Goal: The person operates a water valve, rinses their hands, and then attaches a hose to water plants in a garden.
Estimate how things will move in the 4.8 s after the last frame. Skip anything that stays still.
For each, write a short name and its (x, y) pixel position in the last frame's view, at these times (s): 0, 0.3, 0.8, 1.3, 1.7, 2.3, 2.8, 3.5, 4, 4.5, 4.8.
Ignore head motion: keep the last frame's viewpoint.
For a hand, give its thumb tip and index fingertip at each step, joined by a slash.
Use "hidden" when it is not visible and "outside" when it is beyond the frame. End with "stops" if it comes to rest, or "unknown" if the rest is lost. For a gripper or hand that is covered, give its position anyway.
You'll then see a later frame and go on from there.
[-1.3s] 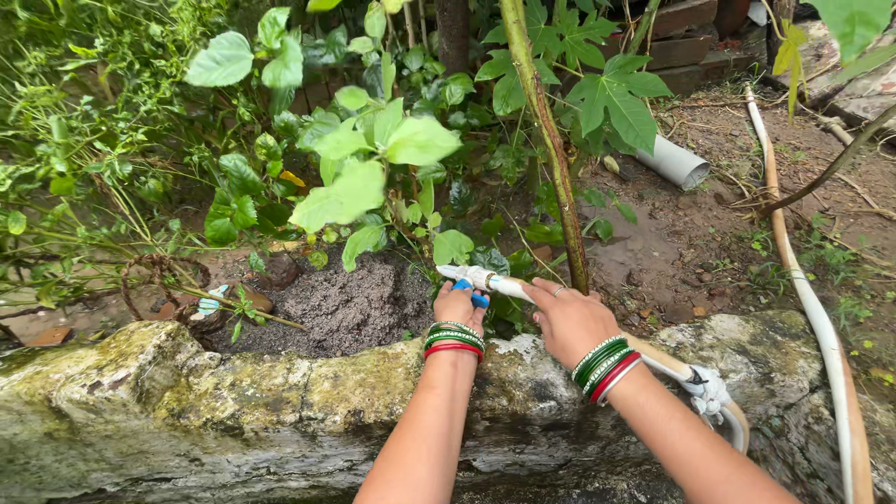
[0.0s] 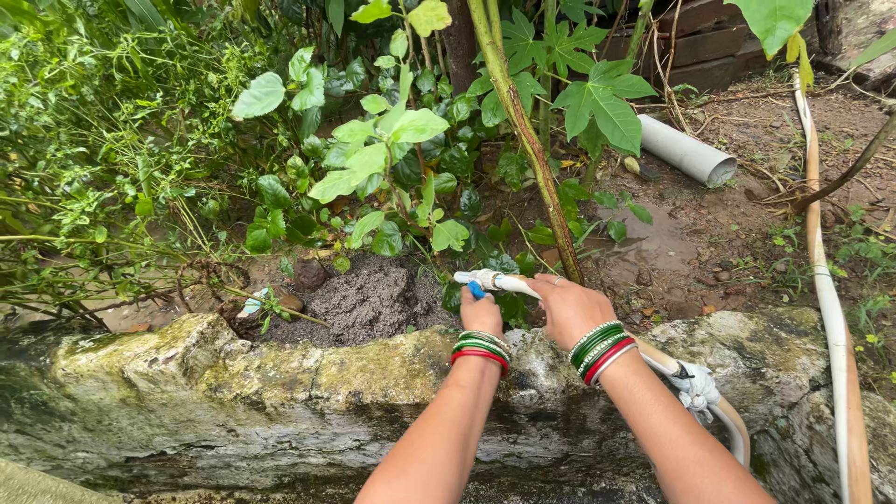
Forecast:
left hand: (490, 293)/(472, 281) (505, 293)/(478, 282) (510, 295)/(478, 281) (509, 296)/(478, 282) (508, 295)/(477, 282) (509, 296)/(478, 284) (513, 297)/(480, 285) (517, 294)/(481, 285) (517, 294)/(482, 284) (518, 293)/(482, 284) (514, 300)/(486, 288)

